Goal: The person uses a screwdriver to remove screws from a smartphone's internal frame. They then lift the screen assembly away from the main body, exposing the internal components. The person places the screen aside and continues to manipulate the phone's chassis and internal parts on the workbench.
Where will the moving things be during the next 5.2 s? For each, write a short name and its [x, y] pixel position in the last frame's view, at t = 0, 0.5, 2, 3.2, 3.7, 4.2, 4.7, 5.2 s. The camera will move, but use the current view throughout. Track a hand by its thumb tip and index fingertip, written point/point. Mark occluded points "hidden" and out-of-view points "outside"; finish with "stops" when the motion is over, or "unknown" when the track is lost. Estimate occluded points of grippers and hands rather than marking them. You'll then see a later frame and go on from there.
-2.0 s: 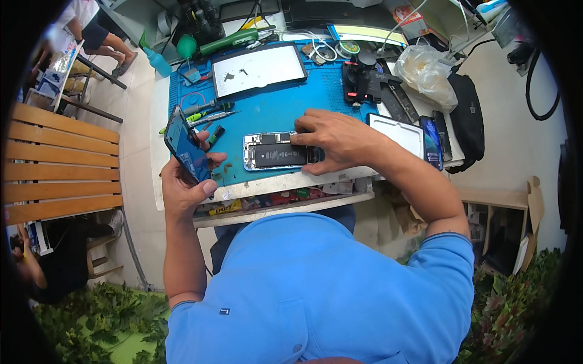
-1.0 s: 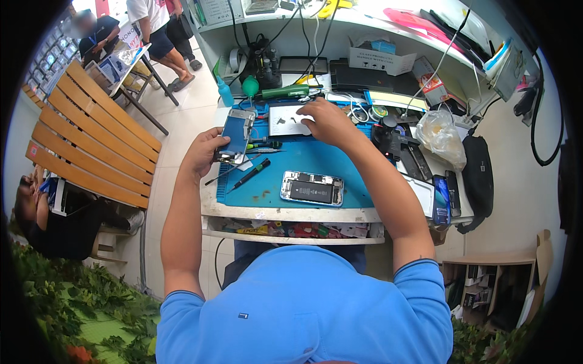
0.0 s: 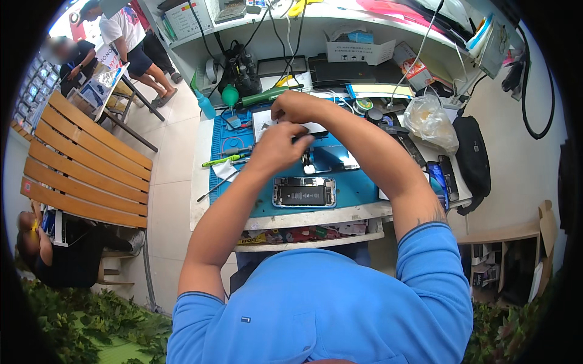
small metal bracket: [279, 122] [281, 122] [304, 191] stops
left hand: [306, 138]/[303, 131] [274, 124]/[275, 118] [302, 193]/[307, 171] [293, 192]/[294, 188] [292, 192]/[295, 187] [287, 200]/[293, 195] stops
right hand: [282, 122]/[276, 117] [318, 128]/[312, 124] [305, 196]/[307, 198] [318, 205]/[315, 193] [308, 211]/[307, 194] [308, 215]/[309, 195] stops

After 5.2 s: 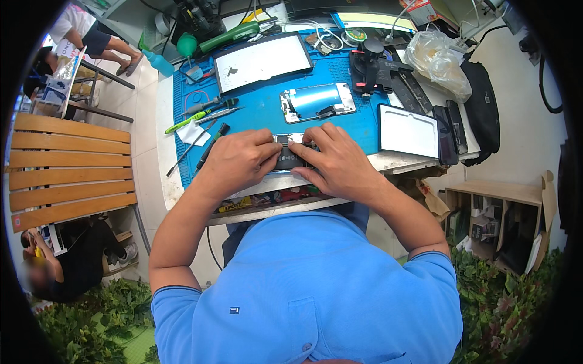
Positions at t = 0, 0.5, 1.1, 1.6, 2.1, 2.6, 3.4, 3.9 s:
black and green screwdriver: [213, 145] [214, 138] [212, 130] [192, 126] [219, 38] [232, 37] [235, 38] [196, 122]
left hand: [272, 157]/[277, 149] [220, 145]/[215, 132] [211, 149]/[209, 130] [206, 138]/[192, 104] [235, 38]/[212, 24] [247, 40]/[214, 18] [251, 41]/[220, 18] [217, 115]/[178, 103]

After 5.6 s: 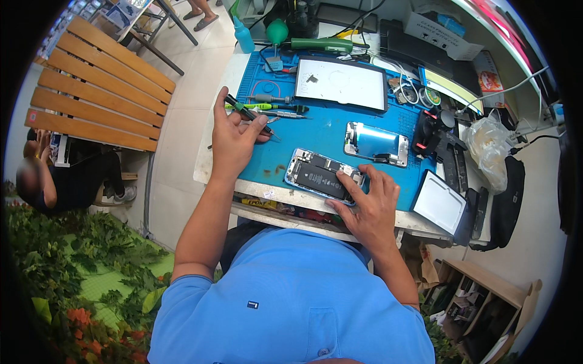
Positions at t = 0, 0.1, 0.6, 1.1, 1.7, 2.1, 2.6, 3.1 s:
black and green screwdriver: [247, 113] [247, 110] [252, 103] [253, 99] [276, 75] [281, 73] stops
gray screwdriver: [268, 98] [268, 98] [268, 98] [268, 98] [268, 98] [268, 98] [276, 94] [260, 80]
left hand: [264, 115]/[233, 91] [263, 113]/[241, 92] [280, 118]/[260, 95] [283, 123]/[263, 95] [251, 86]/[255, 76] [242, 101]/[247, 96] [259, 96]/[268, 88] [265, 100]/[268, 74]

